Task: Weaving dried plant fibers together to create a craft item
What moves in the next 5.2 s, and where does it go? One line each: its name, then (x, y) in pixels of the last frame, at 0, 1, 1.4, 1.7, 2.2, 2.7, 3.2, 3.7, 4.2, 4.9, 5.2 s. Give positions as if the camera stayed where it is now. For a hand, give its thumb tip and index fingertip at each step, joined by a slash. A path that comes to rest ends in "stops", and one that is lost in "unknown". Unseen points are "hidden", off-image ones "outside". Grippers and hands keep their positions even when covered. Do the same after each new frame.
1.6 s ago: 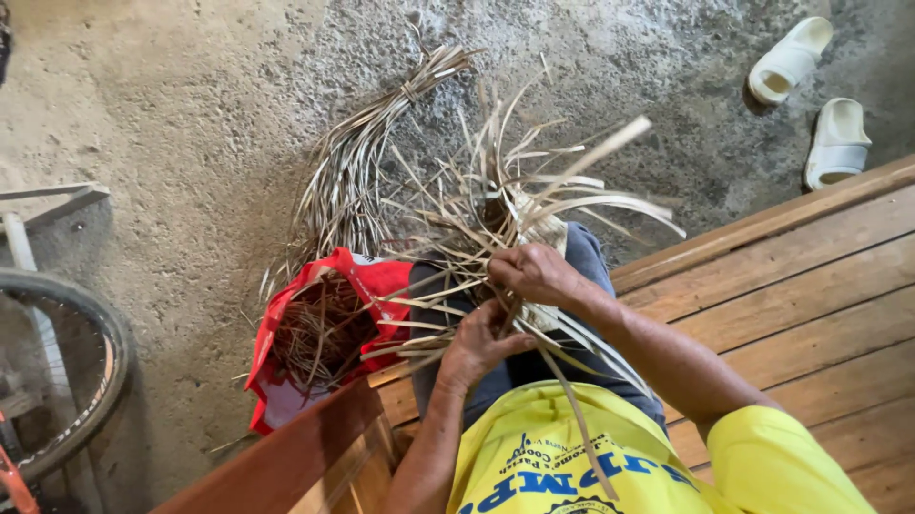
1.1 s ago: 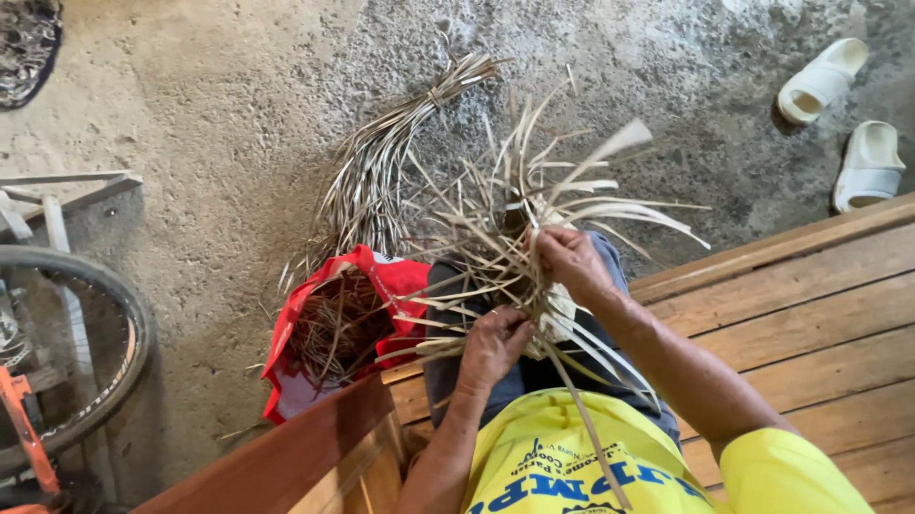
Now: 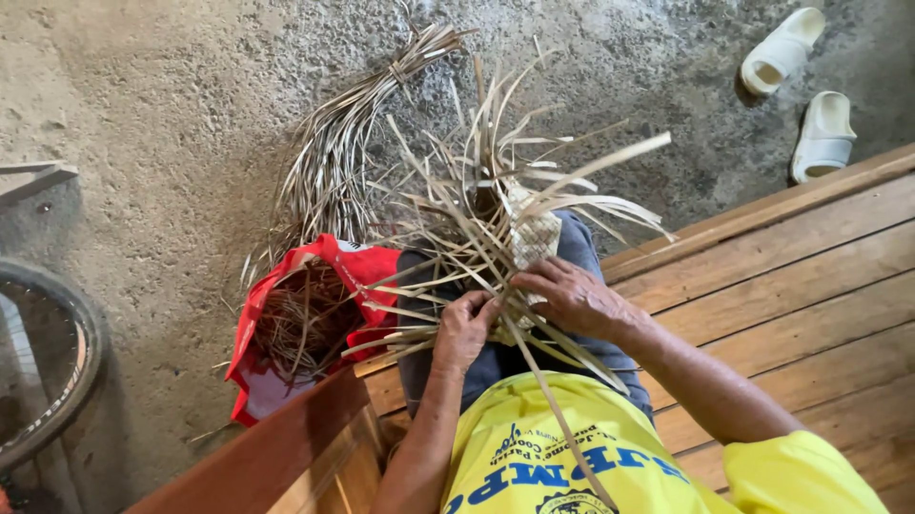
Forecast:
right hand: (528, 305)/(511, 283) (490, 296)/(506, 293) (491, 297)/(507, 293) (482, 298)/(496, 297) (500, 305)/(505, 304) (504, 297)/(499, 300) (492, 291)/(496, 287) (498, 288)/(490, 286) (507, 309)/(493, 312) (497, 277)/(495, 271) (516, 291)/(516, 282)

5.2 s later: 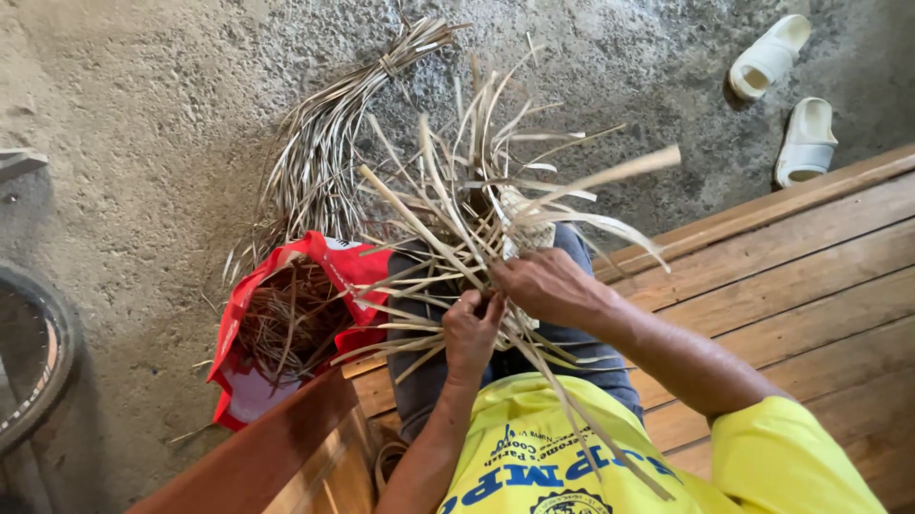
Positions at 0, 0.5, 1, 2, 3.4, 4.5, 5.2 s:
right hand: (512, 290)/(512, 281) (514, 291)/(519, 279) (496, 337)/(474, 329) (491, 295)/(486, 294) (501, 302)/(482, 300) (489, 284)/(491, 286) (514, 292)/(498, 288)

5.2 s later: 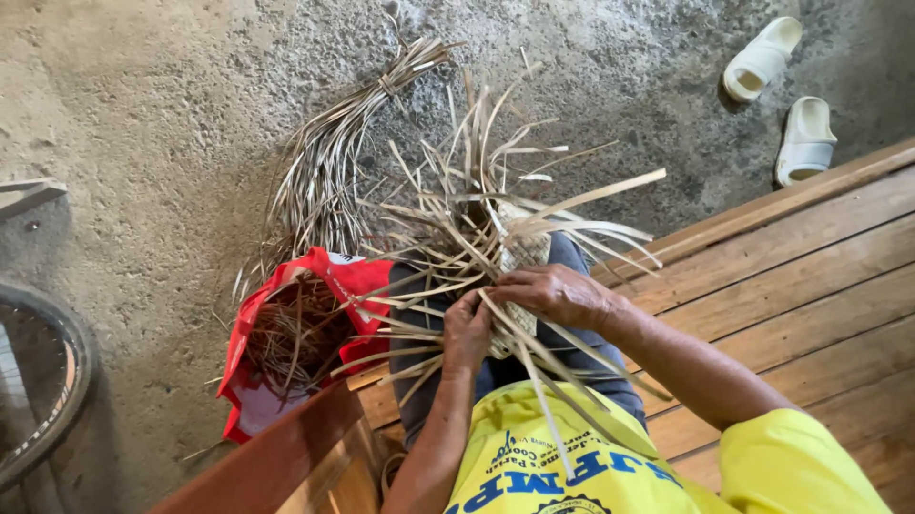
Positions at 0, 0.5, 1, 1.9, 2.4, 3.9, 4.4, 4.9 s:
left hand: (493, 298)/(497, 293) (496, 303)/(498, 301) (484, 296)/(490, 286) (476, 272)/(499, 293) (499, 294)/(492, 292) (500, 309)/(497, 307) (491, 324)/(490, 318) (486, 325)/(491, 318)
right hand: (508, 299)/(494, 296) (474, 285)/(466, 282) (493, 291)/(492, 286) (521, 327)/(509, 330) (514, 305)/(496, 292) (508, 313)/(483, 312) (528, 317)/(496, 299) (487, 319)/(477, 310)

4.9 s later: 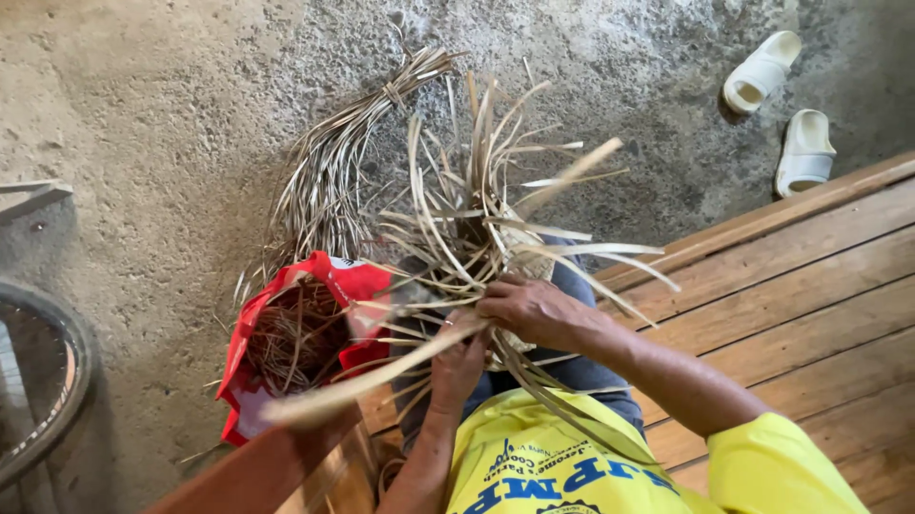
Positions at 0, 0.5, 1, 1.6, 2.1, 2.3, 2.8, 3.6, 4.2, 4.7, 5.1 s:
left hand: (488, 327)/(493, 321) (485, 324)/(491, 321) (485, 320)/(492, 314) (493, 320)/(496, 319) (494, 314)/(495, 310) (494, 317)/(496, 312) (489, 311)/(496, 310) (497, 308)/(497, 310) (495, 298)/(494, 303) (493, 295)/(497, 304) (501, 297)/(501, 307)
right hand: (490, 322)/(480, 313) (490, 315)/(496, 312) (503, 333)/(485, 333) (499, 311)/(492, 312) (495, 305)/(488, 293) (499, 304)/(494, 302) (504, 305)/(499, 305) (498, 298)/(488, 290) (503, 295)/(499, 288) (505, 301)/(501, 304) (520, 310)/(505, 301)

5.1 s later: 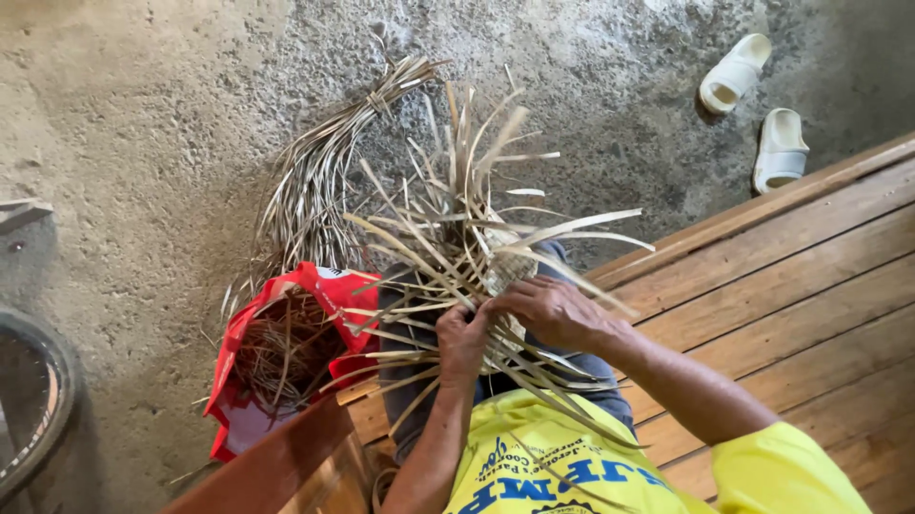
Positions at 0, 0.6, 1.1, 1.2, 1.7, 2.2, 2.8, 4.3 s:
left hand: (492, 300)/(492, 311) (491, 296)/(487, 293) (501, 300)/(488, 292) (495, 298)/(489, 296) (482, 319)/(477, 313) (465, 318)/(470, 313) (471, 301)/(471, 311) (480, 316)/(482, 310)
right hand: (511, 313)/(496, 304) (499, 309)/(486, 284) (494, 354)/(491, 350) (494, 415)/(472, 415) (497, 295)/(482, 281) (494, 295)/(478, 286) (498, 296)/(479, 288) (497, 303)/(469, 295)

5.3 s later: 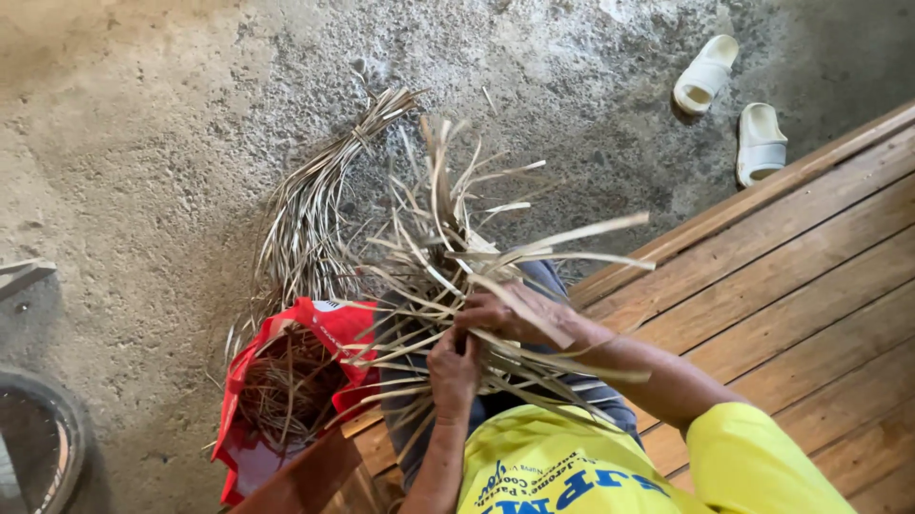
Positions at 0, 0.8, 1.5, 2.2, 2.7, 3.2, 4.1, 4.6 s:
partly woven dried-fiber basket: (469, 297) (471, 298) (473, 298) (471, 297) (471, 301) (473, 304) (473, 311) (449, 279)
left hand: (466, 335)/(463, 321) (469, 322)/(472, 313) (472, 317)/(476, 319) (470, 313)/(472, 317) (475, 321)/(479, 322) (474, 308)/(475, 309) (469, 311)/(474, 320) (438, 267)/(425, 298)
right hand: (467, 329)/(455, 327) (487, 328)/(467, 320) (480, 319)/(463, 308) (481, 300)/(471, 294) (478, 310)/(476, 305) (496, 332)/(490, 332) (487, 389)/(489, 370) (484, 355)/(468, 325)

